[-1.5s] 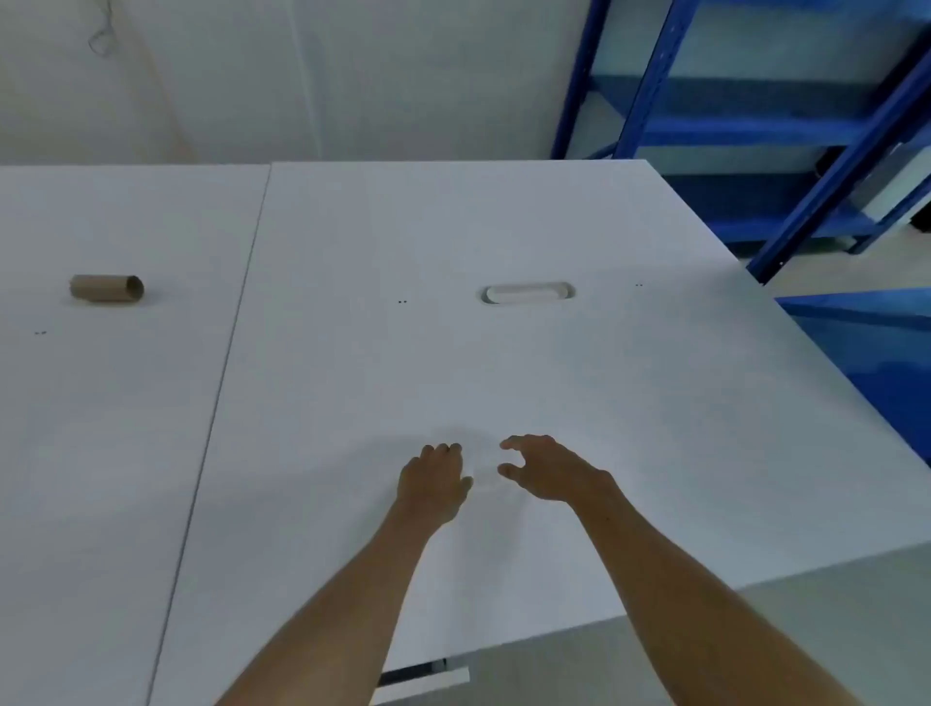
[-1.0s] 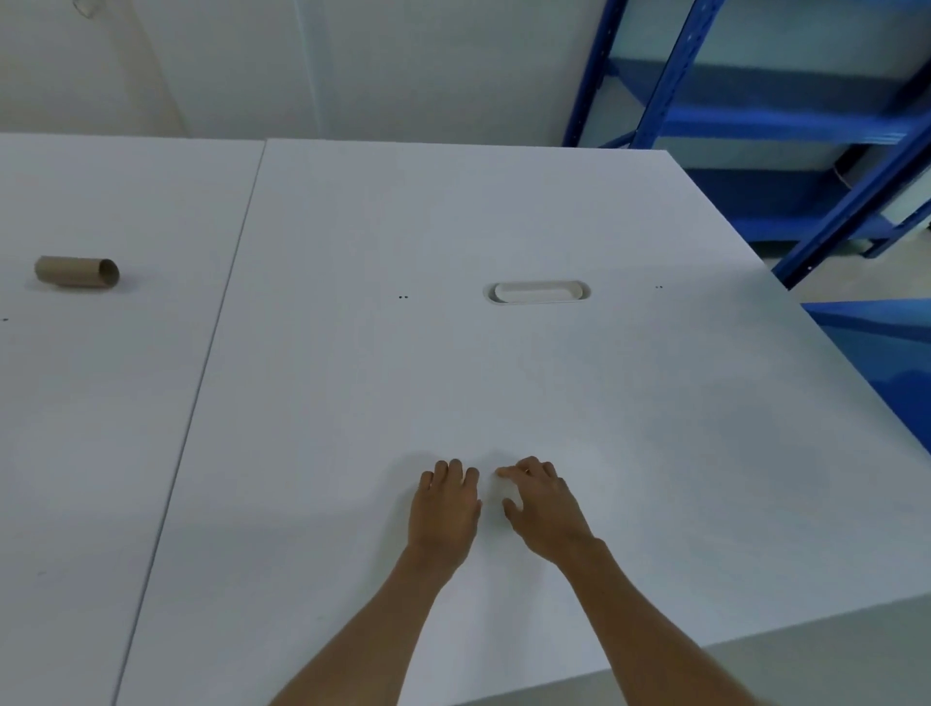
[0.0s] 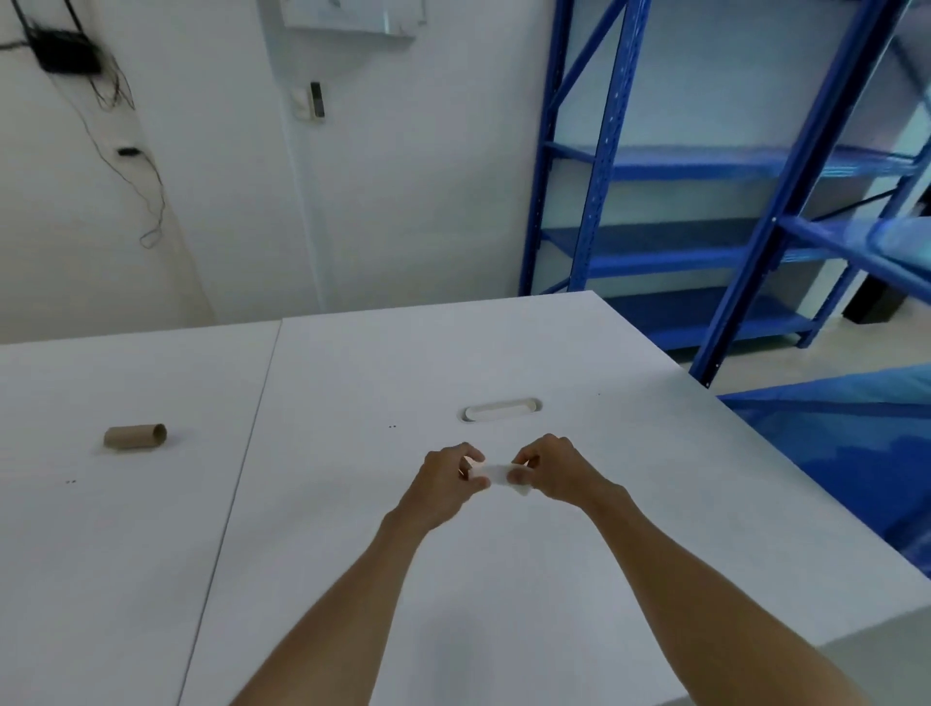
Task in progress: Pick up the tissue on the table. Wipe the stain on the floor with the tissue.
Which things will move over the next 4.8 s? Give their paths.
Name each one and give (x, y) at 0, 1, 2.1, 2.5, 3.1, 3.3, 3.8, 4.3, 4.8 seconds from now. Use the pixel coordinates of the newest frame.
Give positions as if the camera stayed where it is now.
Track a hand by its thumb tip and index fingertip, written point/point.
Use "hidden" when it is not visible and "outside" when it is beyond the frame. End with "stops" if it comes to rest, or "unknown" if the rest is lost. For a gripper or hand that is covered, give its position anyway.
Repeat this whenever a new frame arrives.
white paper tissue: (498, 475) (644, 437) hidden hidden outside outside outside outside outside
left hand: (487, 481)/(484, 469) (610, 435)/(613, 429) unknown
right hand: (514, 475)/(513, 481) (667, 448)/(662, 452) unknown

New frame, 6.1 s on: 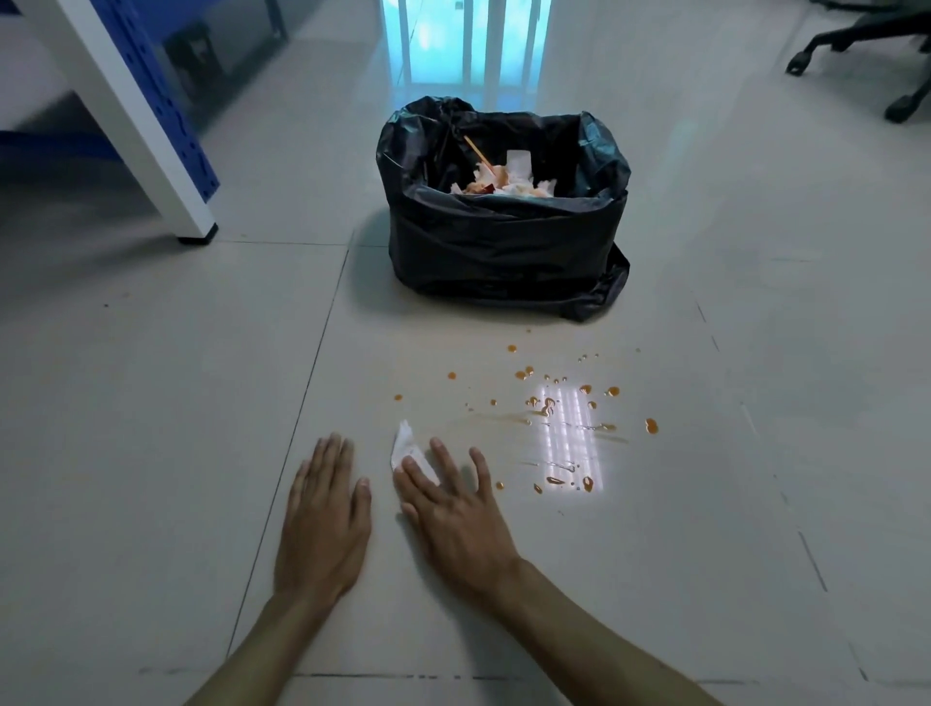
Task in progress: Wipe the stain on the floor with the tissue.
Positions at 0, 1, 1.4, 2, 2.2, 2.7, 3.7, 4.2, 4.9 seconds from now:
white paper tissue: (410, 451) (402, 447) (404, 449) (484, 404) (599, 433) (451, 449) (483, 477) (603, 477) (458, 470)
left hand: (361, 481)/(343, 440) (367, 480)/(343, 438) (372, 482)/(344, 439) (367, 480)/(341, 439) (363, 483)/(342, 442) (368, 480)/(347, 438) (365, 481)/(343, 440) (367, 489)/(344, 444) (382, 489)/(350, 466)
right hand: (412, 499)/(407, 469) (436, 483)/(411, 453) (430, 475)/(416, 448) (495, 406)/(480, 398) (608, 466)/(597, 440) (474, 488)/(455, 468) (504, 530)/(485, 498) (647, 525)/(615, 490) (491, 511)/(470, 499)

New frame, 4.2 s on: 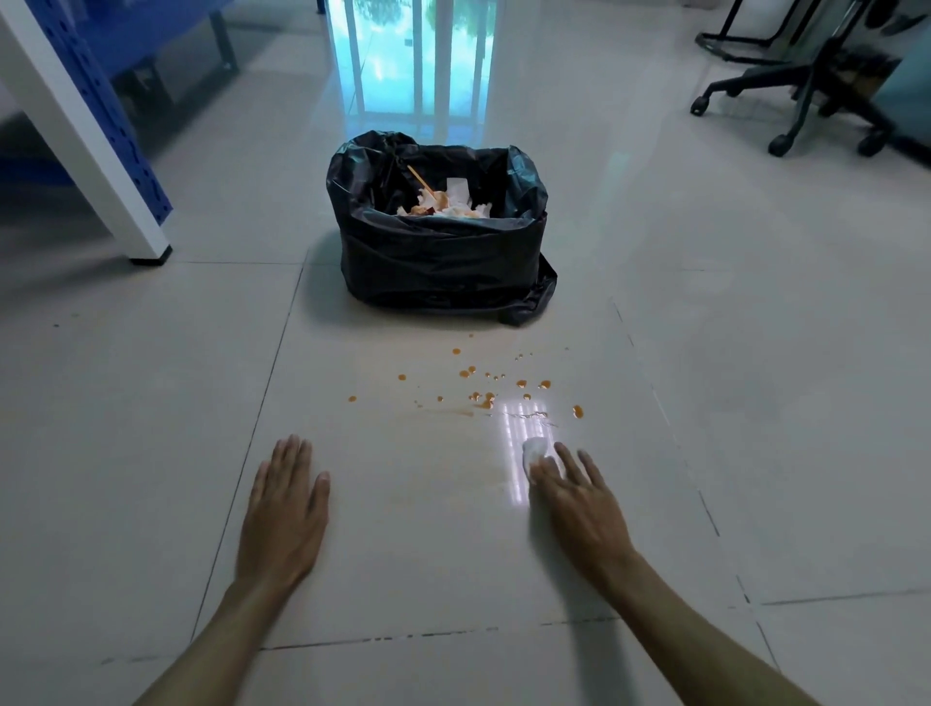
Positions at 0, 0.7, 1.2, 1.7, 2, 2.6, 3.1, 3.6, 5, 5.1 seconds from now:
white paper tissue: (535, 456) (407, 458) (592, 403) (351, 384) (420, 390) (509, 362) (412, 388) (562, 349) (532, 329) (479, 325)
left hand: (322, 477)/(300, 440) (336, 477)/(306, 463) (341, 436)/(304, 406) (322, 438)/(305, 423) (320, 442)/(307, 419) (323, 442)/(311, 425) (321, 440)/(307, 419) (325, 444)/(310, 428) (341, 420)/(318, 379) (336, 418)/(317, 377)
right hand: (573, 494)/(545, 466) (437, 491)/(420, 485) (584, 450)/(591, 431) (351, 439)/(357, 403) (427, 442)/(427, 408) (464, 385)/(488, 373) (410, 440)/(420, 407) (536, 373)/(561, 351) (504, 357)/(533, 337) (449, 357)/(478, 333)

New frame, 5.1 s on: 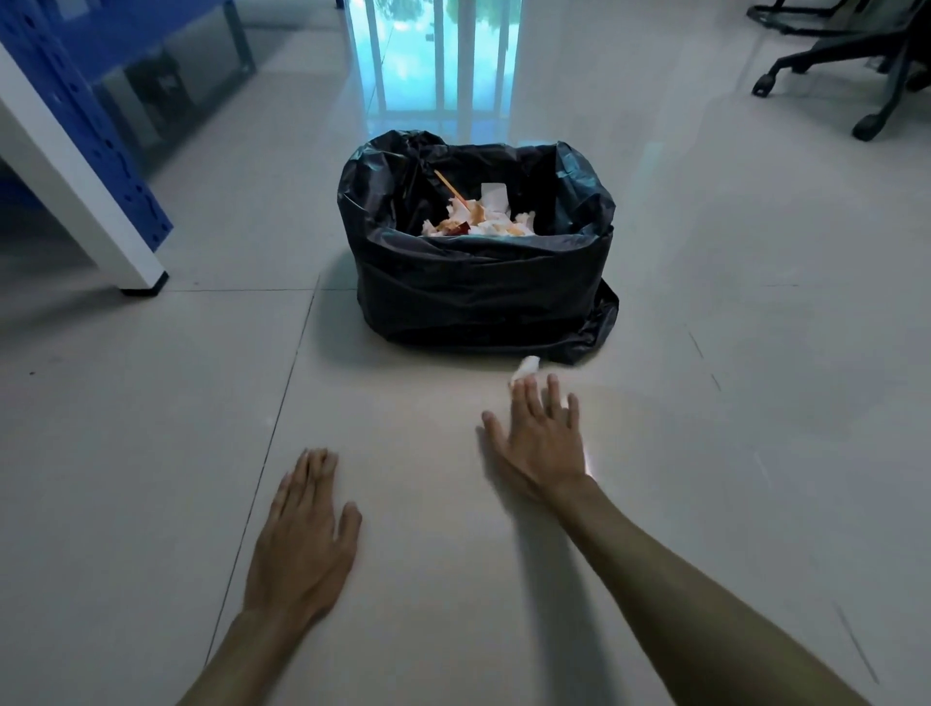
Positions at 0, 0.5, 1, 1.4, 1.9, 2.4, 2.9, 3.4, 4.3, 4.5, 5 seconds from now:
white paper tissue: (525, 370) (574, 443) (436, 475) (555, 495) (613, 506) (605, 459) (590, 487) (591, 481) (573, 490) (636, 472) (436, 541)
left hand: (349, 503)/(326, 445) (338, 505)/(322, 456) (336, 532)/(329, 482) (332, 554)/(321, 496) (337, 577)/(322, 512) (337, 572)/(324, 513) (339, 570)/(328, 513) (340, 566)/(330, 511) (328, 567)/(326, 513) stops
right hand: (489, 412)/(524, 378) (557, 503)/(582, 459) (396, 567)/(435, 507) (545, 570)/(567, 524) (665, 558)/(627, 541) (634, 517)/(615, 508) (615, 490)/(608, 501) (606, 507)/(601, 500) (552, 546)/(580, 490) (600, 497)/(647, 456) (441, 597)/(448, 535)

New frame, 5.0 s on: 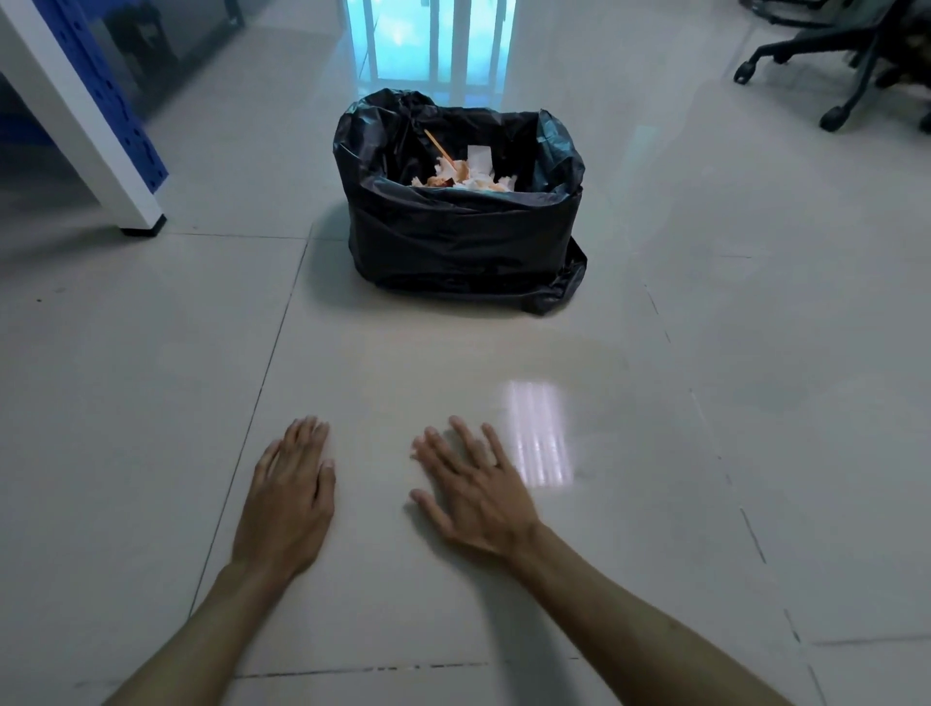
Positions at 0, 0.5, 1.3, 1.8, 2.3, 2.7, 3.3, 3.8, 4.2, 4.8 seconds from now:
white paper tissue: (417, 451) (428, 471) (494, 490) (502, 395) (405, 352) (564, 377) (349, 335) (609, 349) (366, 386) (554, 384)
left hand: (325, 462)/(319, 423) (345, 468)/(320, 422) (346, 466)/(319, 428) (346, 403)/(326, 373) (348, 400)/(328, 356) (344, 395)/(333, 359) (340, 401)/(325, 361) (344, 391)/(327, 359) (339, 414)/(327, 378) (345, 438)/(326, 399)
right hand: (420, 493)/(428, 449) (402, 525)/(436, 458) (461, 554)/(498, 505) (473, 436)/(510, 400) (375, 392)/(409, 352) (546, 409)/(563, 380) (343, 365)/(354, 332) (569, 370)/(613, 349) (367, 435)/(372, 399) (523, 417)/(556, 389)

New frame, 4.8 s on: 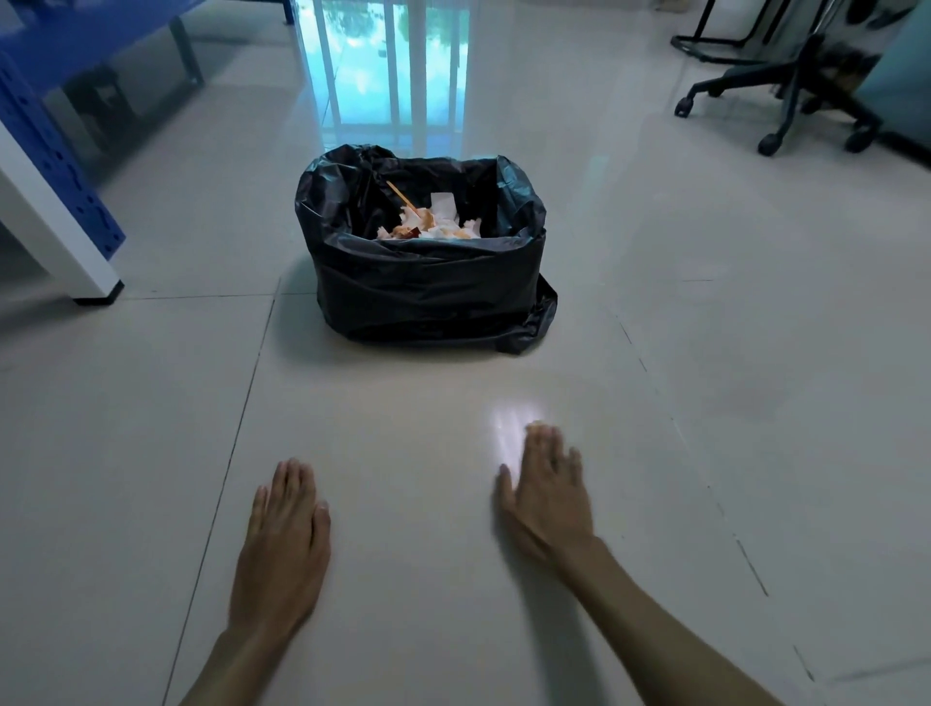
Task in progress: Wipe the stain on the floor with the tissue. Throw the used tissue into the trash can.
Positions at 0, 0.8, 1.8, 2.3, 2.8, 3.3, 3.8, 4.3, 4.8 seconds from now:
white paper tissue: (534, 426) (599, 500) (528, 405) (557, 415) (434, 389) (435, 404) (438, 404) outside (481, 207)
trash can with black liner: (423, 250) (423, 250) (423, 250) (423, 250) (423, 250) (423, 250) (427, 254) (437, 332) (436, 336)
left hand: (320, 506)/(298, 465) (320, 538)/(304, 486) (324, 518)/(307, 468) (322, 516)/(312, 472) (327, 448)/(318, 414) (411, 267)/(400, 211) (424, 294)/(401, 235) (433, 400)/(407, 331) (431, 398)/(406, 336)
right hand: (505, 464)/(536, 431) (580, 530)/(594, 511) (493, 433)/(525, 402) (536, 449)/(554, 417) (440, 415)/(434, 389) (463, 459)/(436, 419) (453, 436)/(435, 426) (526, 127)/(515, 85) (488, 326)/(479, 311)

